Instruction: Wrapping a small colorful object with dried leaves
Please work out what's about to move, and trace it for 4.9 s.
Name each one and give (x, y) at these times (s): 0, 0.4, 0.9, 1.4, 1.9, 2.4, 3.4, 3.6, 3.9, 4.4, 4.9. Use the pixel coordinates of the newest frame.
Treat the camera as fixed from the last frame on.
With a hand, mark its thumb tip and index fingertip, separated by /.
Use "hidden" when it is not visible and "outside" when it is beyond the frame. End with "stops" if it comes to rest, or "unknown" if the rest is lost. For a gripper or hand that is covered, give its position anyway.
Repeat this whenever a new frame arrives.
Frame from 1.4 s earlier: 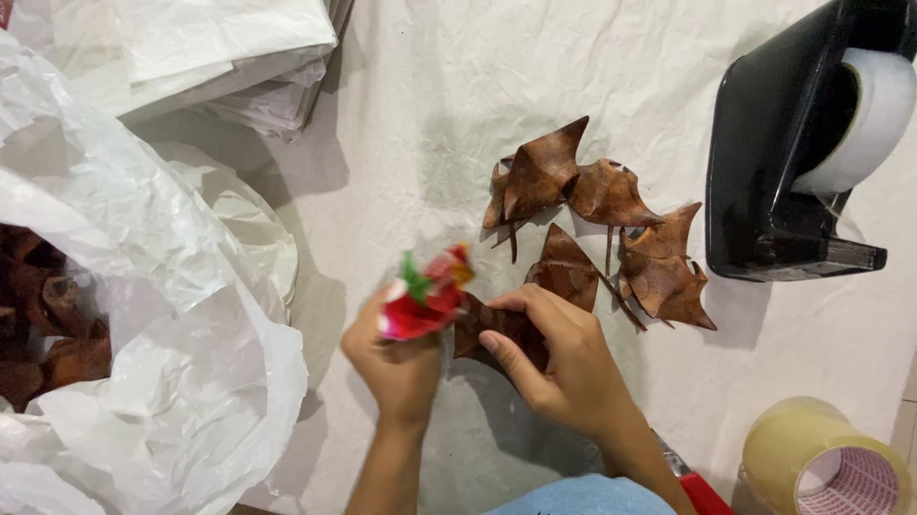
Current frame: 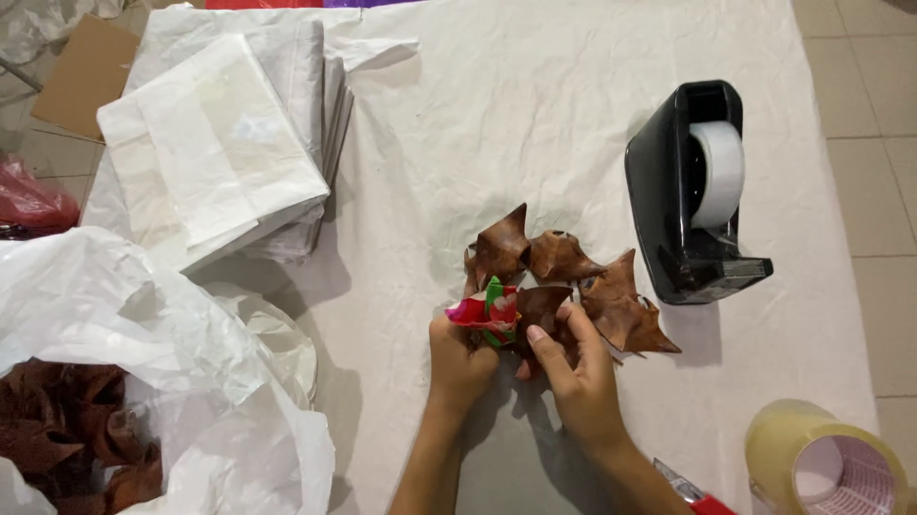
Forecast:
colorful floral cloth: (486, 310) (464, 302) (496, 320) (472, 317) (445, 318) (422, 301) (453, 307) (447, 304) (401, 293) (423, 294) (465, 332)
brown pointed dried leaf: (543, 313) (559, 300) (558, 300) (543, 326) (529, 328) (539, 311) (528, 325) (528, 327) (541, 315) stops
left hand: (486, 346)/(492, 338) (481, 324)/(485, 310) (527, 331)/(526, 311) (497, 319)/(498, 321) (466, 331)/(476, 346) (434, 293)/(443, 253) (475, 304)/(479, 297) (465, 302)/(473, 306) (425, 281)/(421, 270) (438, 309)/(434, 297) (477, 315)/(479, 283)
right hand: (532, 330)/(535, 329) (569, 314)/(582, 305) (561, 318)/(564, 305) (517, 341)/(524, 327) (512, 343)/(519, 327) (541, 334)/(548, 312) (505, 342)/(511, 324) (507, 343)/(514, 331) (542, 339)/(549, 331) (545, 334)/(556, 320) (545, 335)/(550, 322)

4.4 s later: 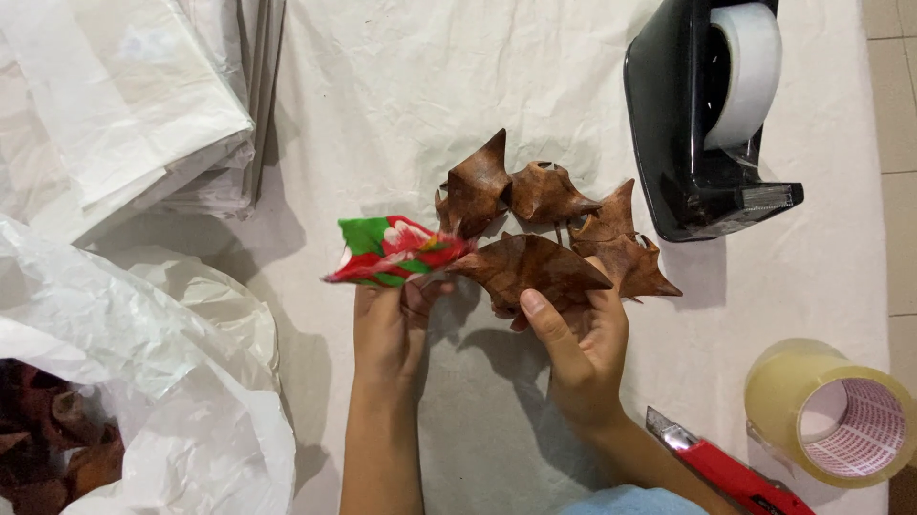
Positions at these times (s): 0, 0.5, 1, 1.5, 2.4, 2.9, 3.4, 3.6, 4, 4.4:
colorful floral cloth: (397, 252) (445, 293) (460, 280) (466, 275) (475, 292) (406, 263) (461, 267) (459, 276) (469, 280) (460, 275)
brown pointed dried leaf: (529, 270) (528, 269) (526, 286) (519, 291) (520, 294) (519, 272) (527, 258) (525, 260) (517, 263) (504, 275)
left hand: (415, 268)/(409, 254) (457, 273)/(459, 237) (459, 262)/(460, 270) (471, 279)/(475, 255) (477, 286)/(471, 286) (383, 260)/(403, 241) (435, 276)/(448, 268) (432, 285)/(440, 280) (459, 301)/(470, 273) (472, 281)/(470, 271)
right hand: (530, 296)/(543, 279) (530, 297)/(537, 281) (499, 309)/(507, 292) (496, 310)/(508, 302) (502, 317)/(497, 283) (531, 292)/(525, 261) (542, 277)/(542, 248) (541, 280)/(538, 251) (533, 286)/(540, 256) (501, 300)/(502, 302)

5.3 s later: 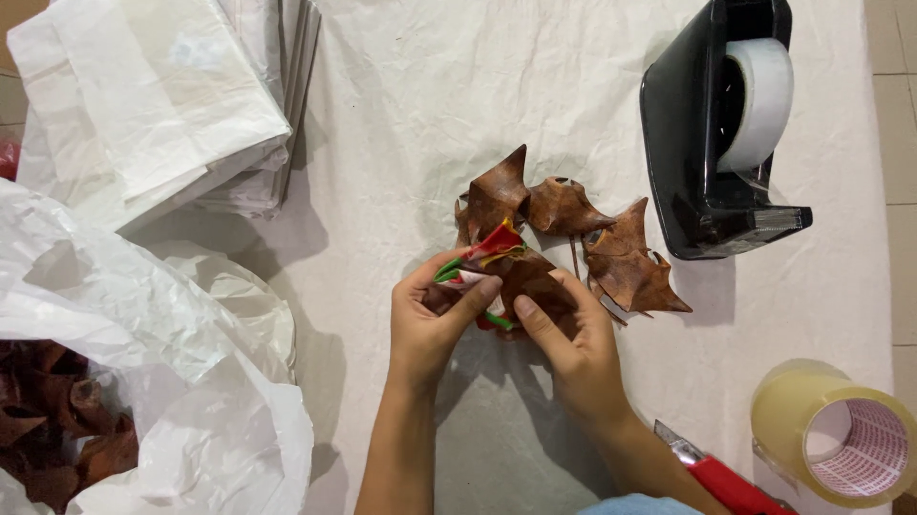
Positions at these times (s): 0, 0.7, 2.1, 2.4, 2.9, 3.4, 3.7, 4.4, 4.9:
colorful floral cloth: (479, 275) (473, 273) (470, 298) (459, 258) (472, 273) (483, 285) (488, 291) (495, 287) (467, 281)
brown pointed dried leaf: (526, 283) (524, 285) (518, 265) (545, 250) (540, 248) (536, 252) (524, 258) (524, 254) (514, 264)
left hand: (496, 284)/(488, 255) (459, 263)/(474, 248) (485, 288)/(468, 286) (426, 252)/(451, 256) (414, 255)/(438, 292) (473, 316)/(491, 265) (491, 291)/(485, 276) (511, 302)/(496, 284) (473, 268)/(482, 291)
right hand: (519, 300)/(513, 289) (522, 301)/(520, 293) (534, 298)/(516, 283) (564, 294)/(556, 294) (553, 292)/(539, 279) (547, 291)/(529, 281) (536, 293)/(517, 288) (537, 292)/(520, 315) (524, 300)/(530, 337)

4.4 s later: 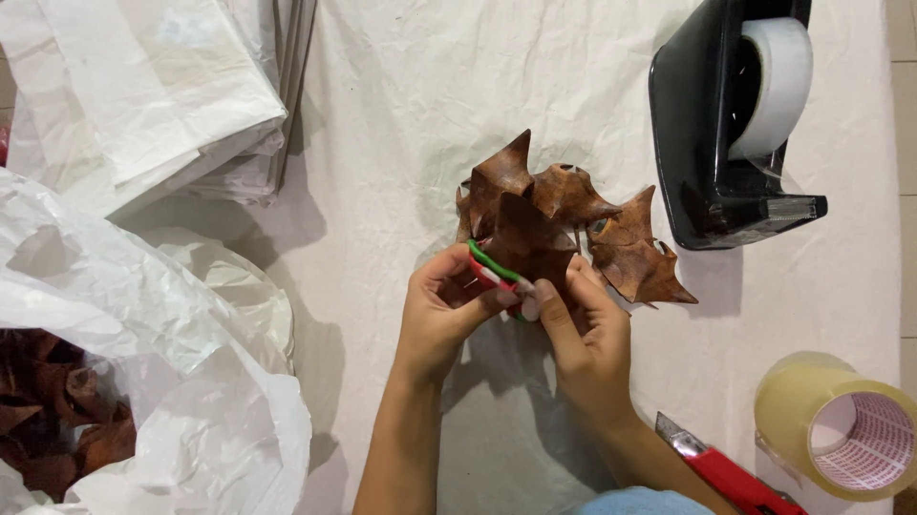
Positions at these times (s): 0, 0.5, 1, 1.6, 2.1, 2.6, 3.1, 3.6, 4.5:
colorful floral cloth: (499, 278) (470, 271) (483, 280) (469, 272) (461, 267) (474, 265) (496, 271) (499, 269) (495, 280)
brown pointed dried leaf: (529, 243) (519, 254) (526, 261) (513, 271) (510, 277) (514, 277) (544, 262) (558, 249) (546, 264)
left hand: (515, 293)/(500, 274) (477, 258)/(485, 281) (489, 282)/(497, 255) (469, 264)/(481, 277) (458, 246)/(480, 256) (485, 285)/(490, 284) (503, 292)/(509, 309) (484, 273)/(518, 263) (522, 277)/(498, 313)
right hand: (543, 282)/(525, 306) (529, 290)/(534, 328) (544, 281)/(537, 285) (539, 288)/(536, 280) (536, 296)/(532, 283) (530, 294)/(514, 299) (551, 286)/(540, 282) (558, 271)/(550, 278) (558, 267)/(553, 290)

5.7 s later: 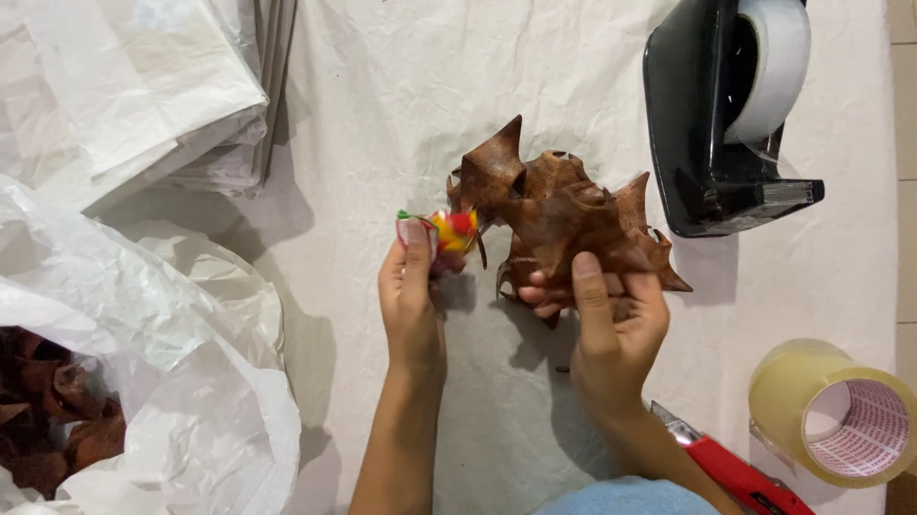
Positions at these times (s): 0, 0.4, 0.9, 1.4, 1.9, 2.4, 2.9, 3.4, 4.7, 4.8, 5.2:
colorful floral cloth: (446, 233) (479, 255) (481, 259) (443, 233) (422, 255) (430, 236) (378, 221) (460, 240) (466, 253) (471, 247) (490, 231)
brown pointed dried leaf: (567, 236) (527, 243) (518, 253) (508, 268) (495, 271) (473, 252) (498, 232) (507, 246) (503, 243) (513, 243) (527, 228)
left hand: (411, 225)/(446, 244) (471, 244)/(509, 220) (515, 275)/(509, 252) (457, 227)/(459, 250) (416, 230)/(429, 288) (402, 220)/(443, 206) (372, 254)/(361, 199) (495, 250)/(434, 183) (464, 264)/(464, 231) (473, 260)/(465, 220) (479, 250)/(481, 235)
right hand: (586, 259)/(574, 265) (540, 268)/(538, 254) (518, 274)/(519, 267) (503, 287)/(491, 286) (501, 288)/(489, 298) (517, 299)/(504, 230) (531, 268)/(542, 221) (522, 278)/(535, 224) (518, 286)/(535, 243) (529, 280)/(548, 237) (544, 271)/(567, 229)

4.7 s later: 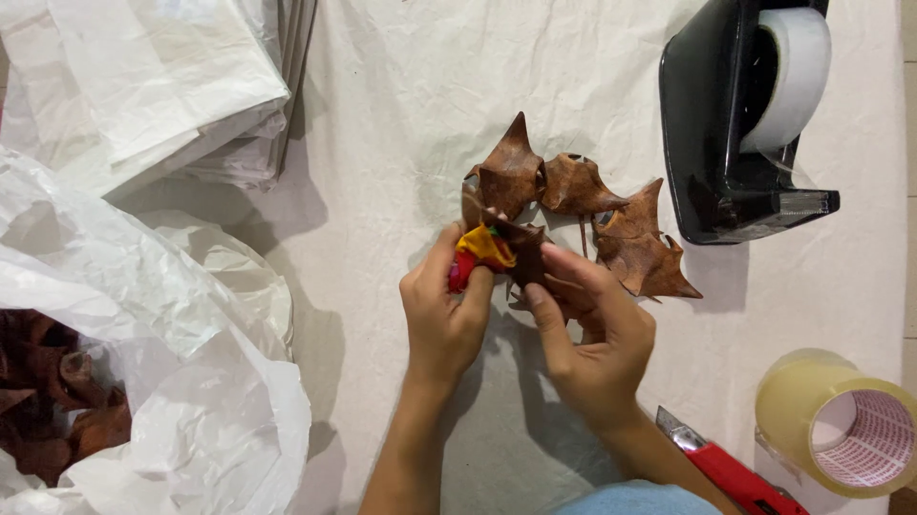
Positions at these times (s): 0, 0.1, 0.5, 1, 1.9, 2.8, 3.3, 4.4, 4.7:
colorful floral cloth: (480, 255) (486, 249) (508, 234) (502, 247) (471, 265) (465, 267) (490, 282) (480, 276) (463, 272)
brown pointed dried leaf: (519, 246) (529, 247) (543, 232) (538, 228) (521, 247) (512, 250) (518, 243) (531, 238) (536, 236)
left hand: (478, 266)/(479, 233) (487, 262)/(481, 222) (496, 252)/(499, 237) (507, 248)/(497, 243) (501, 264)/(483, 238) (501, 260)/(488, 239) (473, 267)/(486, 238) (486, 269)/(484, 248) (466, 255)/(454, 244)
right hand: (533, 289)/(551, 247) (544, 283)/(565, 242) (559, 275)/(584, 234) (554, 281)/(581, 238) (537, 294)/(542, 286) (535, 294)/(546, 288) (548, 293)/(571, 267) (560, 285)/(588, 253) (566, 284)/(597, 252)

